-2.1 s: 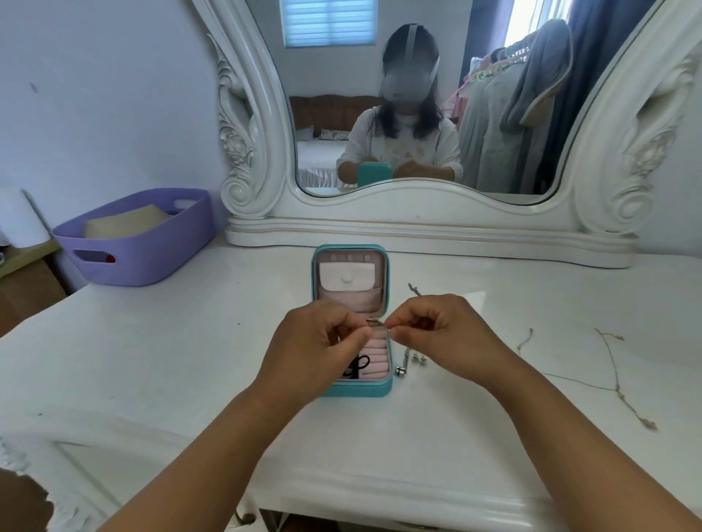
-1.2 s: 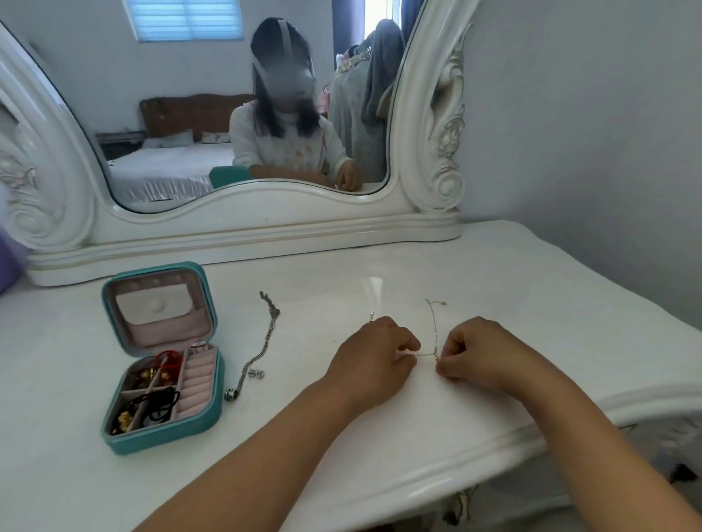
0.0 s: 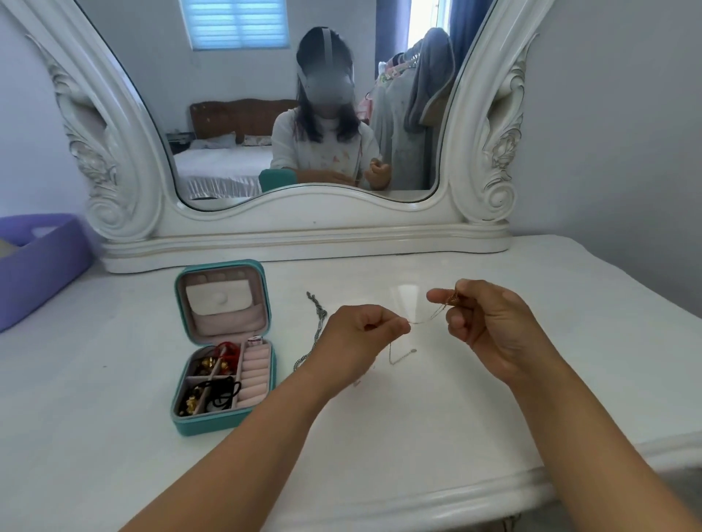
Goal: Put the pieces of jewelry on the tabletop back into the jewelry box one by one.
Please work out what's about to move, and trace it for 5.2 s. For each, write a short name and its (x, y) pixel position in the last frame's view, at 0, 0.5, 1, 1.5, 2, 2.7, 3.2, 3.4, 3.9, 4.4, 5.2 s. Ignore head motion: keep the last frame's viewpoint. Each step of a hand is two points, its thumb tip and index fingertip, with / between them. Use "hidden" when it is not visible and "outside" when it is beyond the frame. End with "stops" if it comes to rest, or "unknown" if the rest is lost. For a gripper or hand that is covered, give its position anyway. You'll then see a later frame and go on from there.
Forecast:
thin gold necklace: (417, 322) (336, 330) (239, 315) (140, 332) (144, 347) hidden hidden hidden hidden hidden hidden
silver chain bracelet with bead: (318, 327) (318, 327) (318, 327) (318, 327) (318, 327) (318, 327) (318, 327) (312, 335) (293, 318) (352, 292) (598, 343)
left hand: (408, 319)/(411, 331) (347, 307)/(350, 317) (255, 284)/(255, 296) (166, 308)/(170, 312) (186, 337)/(187, 343) (207, 325)/(212, 326) (306, 384)/(307, 361) (296, 383)/(301, 364) (290, 308)/(288, 303) (334, 276)/(335, 276) (590, 363)/(586, 362)
right hand: (454, 283)/(456, 289) (363, 316)/(358, 307) (269, 312)/(266, 322) (192, 323)/(191, 328) (184, 326)/(180, 329) (266, 297)/(265, 305) (304, 367)/(298, 360) (305, 365)/(294, 361) (291, 334)/(269, 308) (369, 283)/(359, 276) (609, 313)/(585, 300)

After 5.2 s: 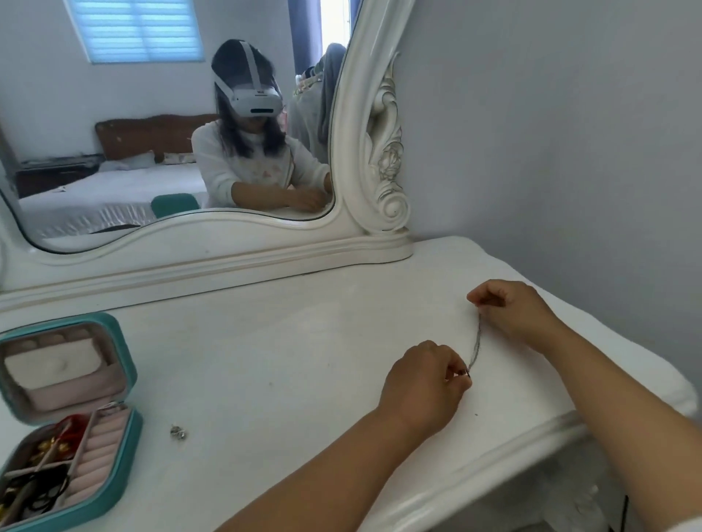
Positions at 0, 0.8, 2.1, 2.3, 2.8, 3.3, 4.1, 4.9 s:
small silver earring: (174, 431) (174, 431) (171, 403) (225, 364) (473, 332) (515, 356) (496, 351) hidden
small silver earring: (182, 435) hidden (183, 405) (233, 368) (513, 327) (518, 357) (508, 359) hidden
left hand: (465, 367)/(465, 364) (327, 371)/(329, 349) (167, 406)/(171, 401) (220, 369)/(222, 368) (465, 337)/(479, 332) (514, 349)/(516, 350) (492, 338)/(495, 338) (421, 342)/(426, 340)
right hand: (488, 310)/(468, 301) (415, 302)/(406, 299) (185, 397)/(185, 407) (240, 355)/(239, 358) (516, 322)/(512, 323) (520, 355)/(519, 359) (509, 351)/(503, 354) (478, 333)/(473, 331)

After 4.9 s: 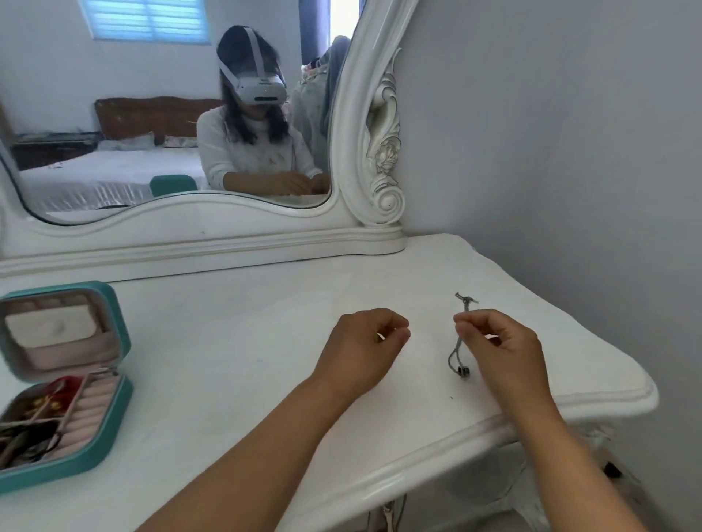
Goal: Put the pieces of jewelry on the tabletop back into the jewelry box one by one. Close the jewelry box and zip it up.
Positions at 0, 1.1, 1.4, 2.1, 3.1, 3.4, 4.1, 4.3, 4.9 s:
teal jewelry box: (60, 389) (60, 389) (38, 401) (55, 420) (61, 424) (67, 397) (85, 393) (91, 387) (96, 371)
left hand: (404, 327)/(409, 326) (34, 362)/outside outside (20, 488)/(6, 408) (15, 493)/(14, 406) (48, 453)/(27, 386) (83, 469)/(57, 376) (88, 445)/(29, 352) (60, 415)/(30, 424)
right hand: (458, 322)/(453, 319) (86, 351)/(122, 306) (40, 341)/(71, 297) (50, 386)/(63, 362) (156, 370)/(145, 383) (86, 420)/(101, 427) (85, 438)/(77, 330) (72, 436)/(95, 336) (48, 412)/(117, 325)

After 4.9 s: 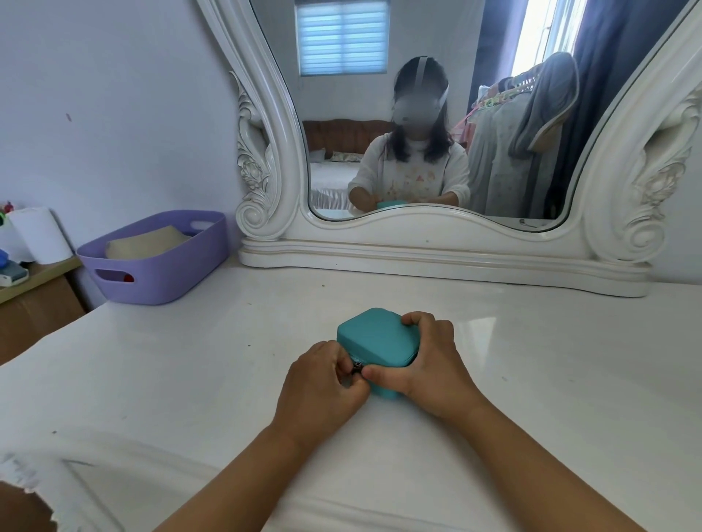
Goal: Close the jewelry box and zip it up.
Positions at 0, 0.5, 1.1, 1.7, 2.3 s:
teal jewelry box: (378, 346) (382, 342) (375, 378) (385, 388) (413, 392)
left hand: (358, 374)/(347, 374) (354, 370)/(366, 365) (330, 347)/(322, 354) (351, 326)/(353, 318) (413, 441)/(393, 324)
right hand: (362, 370)/(399, 312) (368, 362)/(406, 313) (386, 421)/(381, 329) (400, 436)/(392, 323) (418, 443)/(435, 324)

